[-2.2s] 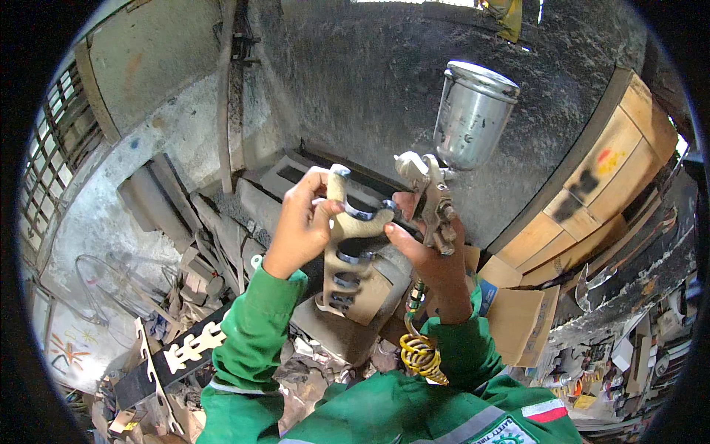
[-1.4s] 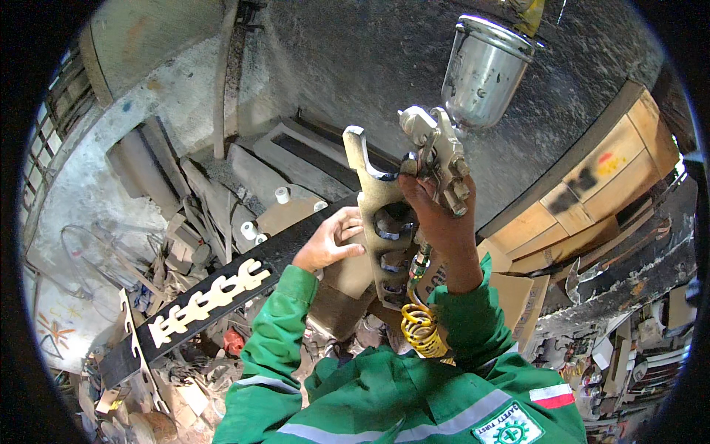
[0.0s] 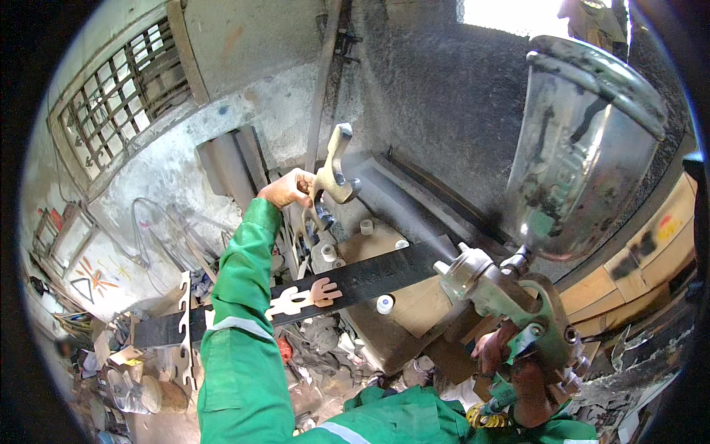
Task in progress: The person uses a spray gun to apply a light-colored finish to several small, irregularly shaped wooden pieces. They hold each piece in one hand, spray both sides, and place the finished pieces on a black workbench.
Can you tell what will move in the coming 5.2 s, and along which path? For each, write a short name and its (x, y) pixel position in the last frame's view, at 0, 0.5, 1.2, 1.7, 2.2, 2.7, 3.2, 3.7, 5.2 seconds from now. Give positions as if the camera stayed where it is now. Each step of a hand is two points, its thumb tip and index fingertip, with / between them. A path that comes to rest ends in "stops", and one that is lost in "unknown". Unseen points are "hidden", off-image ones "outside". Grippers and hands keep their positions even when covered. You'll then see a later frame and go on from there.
metal spray gun with paint cup: (530, 264) (530, 261) (535, 237) (533, 253) (547, 234) (479, 243) (549, 231) (546, 273) (555, 372)
notched wooden rack piece: (316, 202) (311, 205) (314, 209) (316, 187) (318, 177) (336, 184) (342, 189) (254, 334) (370, 284)
left hand: (310, 210)/(321, 196) (303, 210)/(313, 200) (307, 218)/(314, 207) (315, 190)/(308, 182) (320, 178)/(316, 174) (341, 184)/(338, 176) (336, 192)/(332, 184) (227, 356)/(211, 355) (363, 256)/(358, 261)
right hand: (501, 367)/(502, 313) (497, 354)/(503, 309) (494, 326)/(492, 288) (494, 310)/(491, 283) (514, 289)/(510, 270) (461, 302)/(472, 281) (535, 280)/(528, 264) (536, 273)/(521, 265) (551, 387)/(545, 379)

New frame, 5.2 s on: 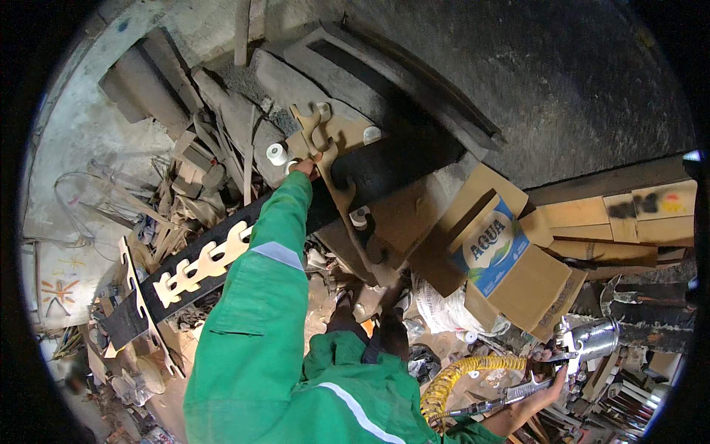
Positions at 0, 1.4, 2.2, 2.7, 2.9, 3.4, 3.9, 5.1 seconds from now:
metal spray gun with paint cup: (572, 346) (574, 332) (587, 311) (591, 309) (590, 305) (587, 297) (565, 340) (631, 339)
notched wooden rack piece: (336, 191) (346, 214) stops
notched wooden rack piece: (206, 264) (222, 255) (252, 318) (284, 267) (311, 245) (113, 233) (202, 163) (334, 126)
left hand: (321, 153)/(315, 160) (216, 270)/(206, 246) (271, 314)/(300, 306) (362, 375)/(336, 354) (363, 369)/(349, 354) (246, 315)/(235, 303) (201, 299)/(184, 290) (245, 253)/(235, 235)
right hand: (567, 365)/(561, 349) (567, 353)/(554, 331) (584, 341)/(574, 319) (588, 333)/(579, 312) (585, 325)/(576, 303) (560, 332)/(553, 307) (529, 389)/(524, 362) (578, 379)/(591, 365)

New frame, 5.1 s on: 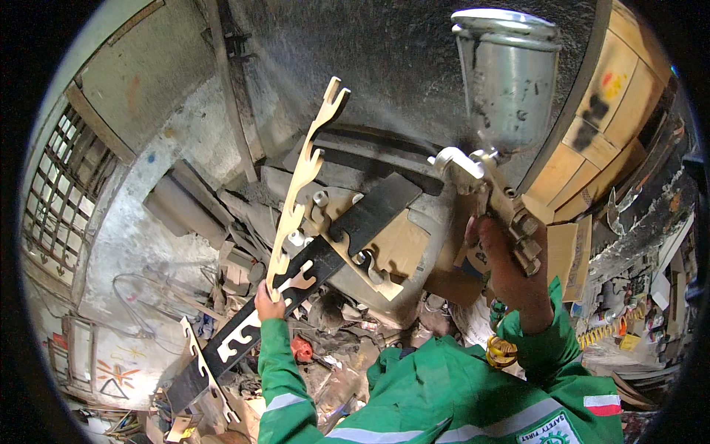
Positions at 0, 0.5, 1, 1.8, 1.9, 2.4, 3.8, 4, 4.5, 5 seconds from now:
metal spray gun with paint cup: (495, 164) (482, 188) (520, 165) (518, 184) (516, 183) (434, 197) (403, 192) (397, 186) (443, 163) (437, 171)
notched wooden rack piece: (300, 186) (339, 114) (346, 113) (298, 103) (298, 104) (306, 106) (293, 100) (294, 101) (321, 120) (342, 107)
left hand: (275, 289)/(266, 278) (313, 217)/(304, 206) (314, 224)/(306, 210) (323, 206)/(317, 193) (323, 206)/(317, 193) (323, 202)/(314, 187) (324, 190)/(318, 181) (325, 191)/(320, 181) (374, 213)/(359, 196) (423, 238)/(396, 211)
right hand: (472, 228)/(479, 212) (470, 247)/(479, 230) (514, 229)/(518, 215) (521, 268)/(492, 245) (512, 270)/(489, 242) (436, 273)/(443, 245) (400, 255)/(400, 242) (394, 241)/(400, 223) (410, 213)/(420, 193) (407, 222)/(413, 202)

